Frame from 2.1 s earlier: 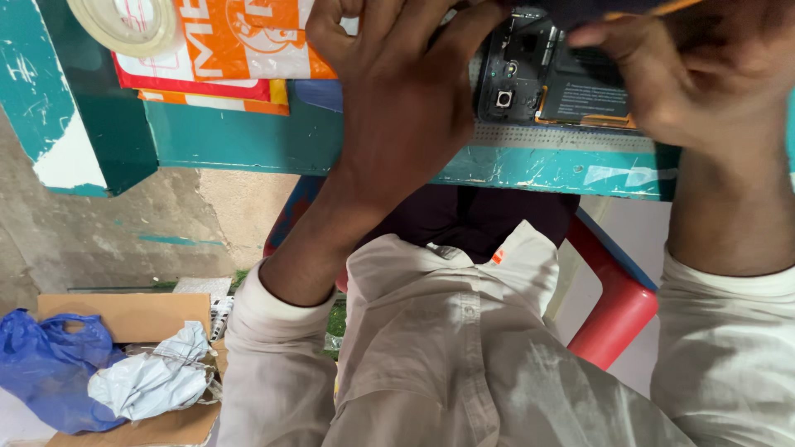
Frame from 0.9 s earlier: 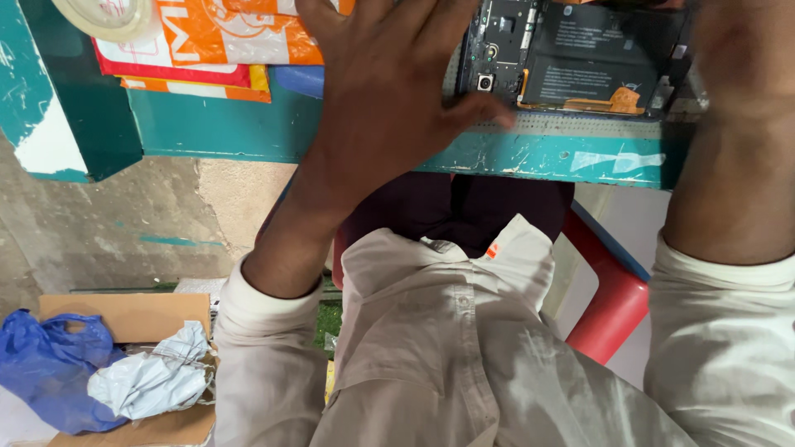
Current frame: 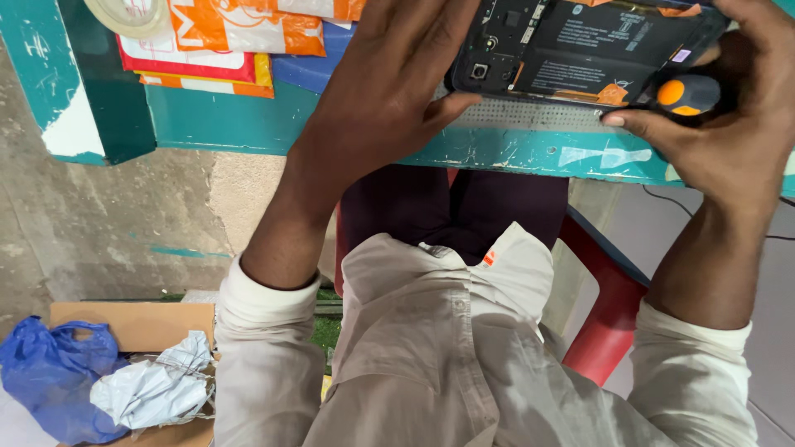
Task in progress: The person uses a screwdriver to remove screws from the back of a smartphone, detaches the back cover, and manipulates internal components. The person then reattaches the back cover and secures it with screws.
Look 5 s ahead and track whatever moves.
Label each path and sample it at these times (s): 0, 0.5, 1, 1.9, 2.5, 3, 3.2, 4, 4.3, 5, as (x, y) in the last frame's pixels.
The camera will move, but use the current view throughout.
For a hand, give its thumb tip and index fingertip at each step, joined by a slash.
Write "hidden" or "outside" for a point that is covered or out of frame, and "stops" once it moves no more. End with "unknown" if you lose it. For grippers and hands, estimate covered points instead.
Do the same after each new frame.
blue smartphone with exposed battery: (586, 47) (632, 54) (610, 65) (600, 53) (598, 52) (595, 57) (594, 56) (619, 33) (620, 32) (629, 45)
black and orange screwdriver: (689, 94) (697, 136) (687, 140) (679, 131) (674, 134) (674, 136) (673, 135) (691, 110) (694, 105) (699, 123)
left hand: (462, 111)/outside (418, 88)/(475, 14) (416, 91)/(477, 19) (478, 44)/(459, 33) (486, 39)/(480, 21) (475, 42)/(475, 30) (476, 38)/(474, 30) (455, 31)/(445, 23) (490, 20)/(475, 27) (475, 59)/(451, 55)
right hand: (612, 119)/(713, 30) (656, 85)/(769, 82) (666, 81)/(763, 88) (643, 77)/(746, 86) (642, 86)/(732, 92) (647, 86)/(731, 95) (646, 83)/(726, 94) (627, 94)/(736, 28) (633, 98)/(703, 47) (620, 115)/(700, 45)

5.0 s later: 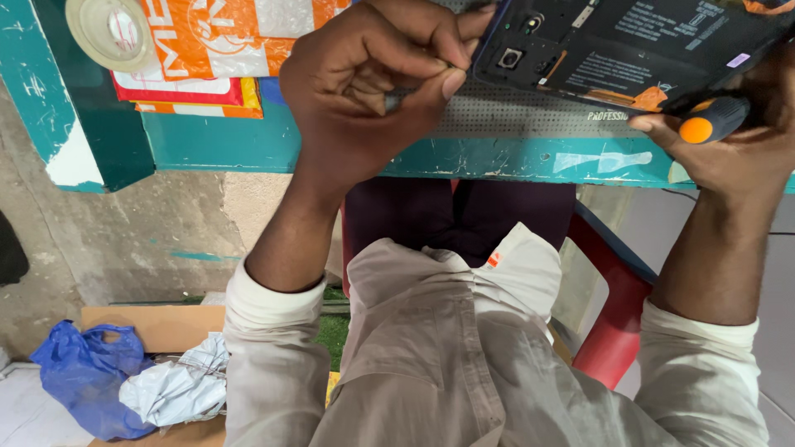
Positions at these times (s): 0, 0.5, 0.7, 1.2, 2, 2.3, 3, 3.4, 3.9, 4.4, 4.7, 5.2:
blue smartphone with exposed battery: (627, 47) (640, 67) (646, 71) (668, 77) (658, 77) (642, 77) (608, 70) (576, 74) (565, 69) (566, 60) (550, 69) (550, 69)
black and orange screwdriver: (717, 119) (730, 131) (733, 134) (749, 138) (747, 140) (743, 140) (707, 128) (678, 122) (678, 110) (681, 106) (696, 147) (722, 215)
left hand: (458, 73)/(430, 73) (457, 104)/(426, 110) (457, 109)/(427, 113) (469, 131)/(441, 131) (469, 119)/(431, 125) (461, 105)/(435, 111) (456, 78)/(431, 78) (463, 86)/(457, 75) (462, 91)/(467, 84) (467, 64)/(457, 47) (468, 65)/(463, 39) (511, 188)/(514, 169)
right hand: (630, 111)/(716, 35) (639, 142)/(699, 67) (638, 151)/(698, 70) (654, 149)/(702, 76) (649, 153)/(703, 75) (646, 151)/(697, 75) (618, 135)/(727, 21) (601, 134)/(655, 13) (600, 120)/(643, 11) (608, 133)/(646, 34) (676, 160)/(716, 81) (725, 237)/(694, 190)

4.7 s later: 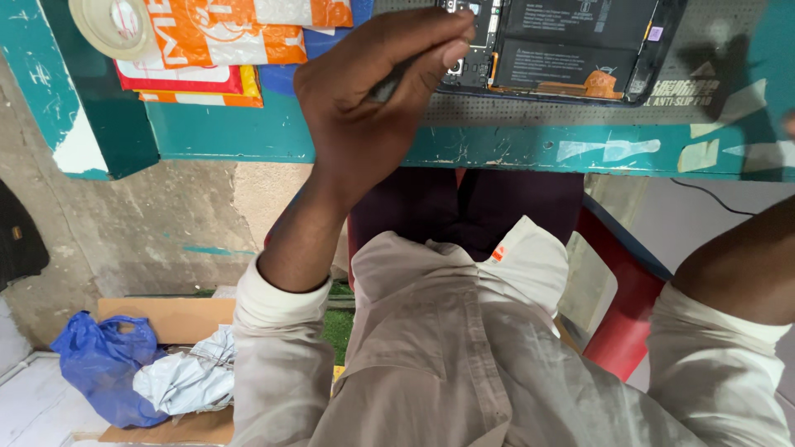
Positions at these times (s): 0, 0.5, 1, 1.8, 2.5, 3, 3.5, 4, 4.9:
black and orange screwdriver: (701, 132) (729, 202) (686, 250) (695, 257) (685, 253) (670, 167) (582, 21) (590, 29) (593, 32)
left hand: (463, 48)/(456, 21) (510, 175)/(513, 155) (513, 196)/(513, 183) (509, 187)/(515, 181) (509, 185)/(510, 177) (509, 142)/(513, 136) (436, 75)/(457, 79) (442, 70)/(464, 85) (430, 77)/(460, 84)
right hand: (681, 146)/(721, 64) (731, 223)/(700, 177) (611, 260)/(633, 206) (615, 255)/(647, 219) (610, 253)/(623, 220) (593, 167)/(657, 113) (557, 13)/outside (533, 46)/outside (525, 45)/outside

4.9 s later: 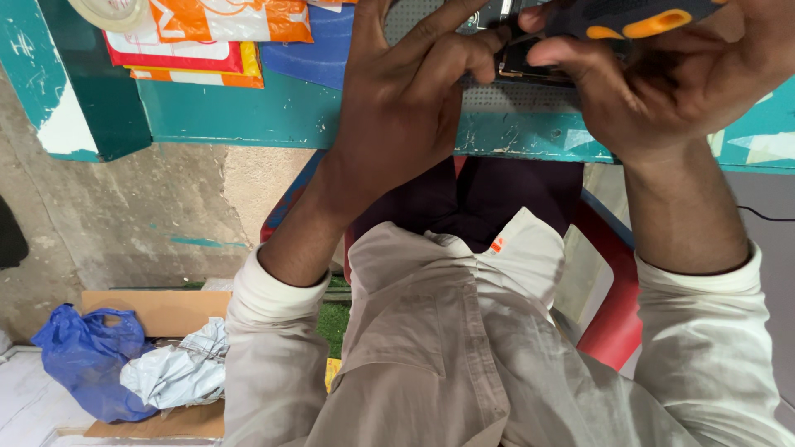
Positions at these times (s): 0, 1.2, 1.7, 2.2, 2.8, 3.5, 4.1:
black and orange screwdriver: (615, 16) (648, 35) (660, 46) (669, 54) (654, 27) (607, 36) (572, 15)
left hand: (436, 64)/(469, 71) (493, 66)/(493, 28) (482, 52)/(479, 35) (488, 52)/(490, 36) (469, 41)/(485, 41) (450, 67)/(480, 38) (490, 55)/(486, 1)
right hand: (538, 30)/outside (543, 84)/(577, 16) (557, 91)/(579, 31) (555, 90)/(592, 25) (543, 74)/(569, 38) (527, 61)/outside (521, 75)/outside

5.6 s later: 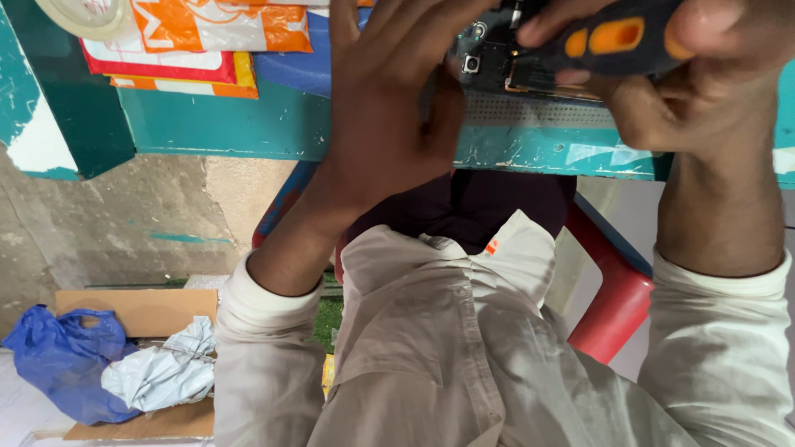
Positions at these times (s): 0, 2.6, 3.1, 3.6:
black and orange screwdriver: (609, 40) (595, 22) stops
left hand: (439, 72)/outside (421, 60)/outside stops
right hand: (532, 88)/(587, 20) (567, 69)/outside unknown

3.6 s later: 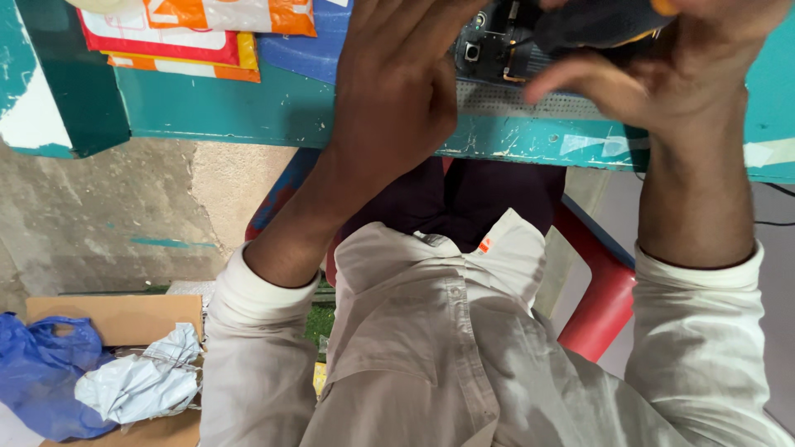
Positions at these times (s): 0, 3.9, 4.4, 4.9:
black and orange screwdriver: (596, 22) (539, 29) outside (757, 66)
right hand: (564, 62)/outside (492, 38)/(563, 1) (753, 32)/outside (771, 77)/(751, 59)

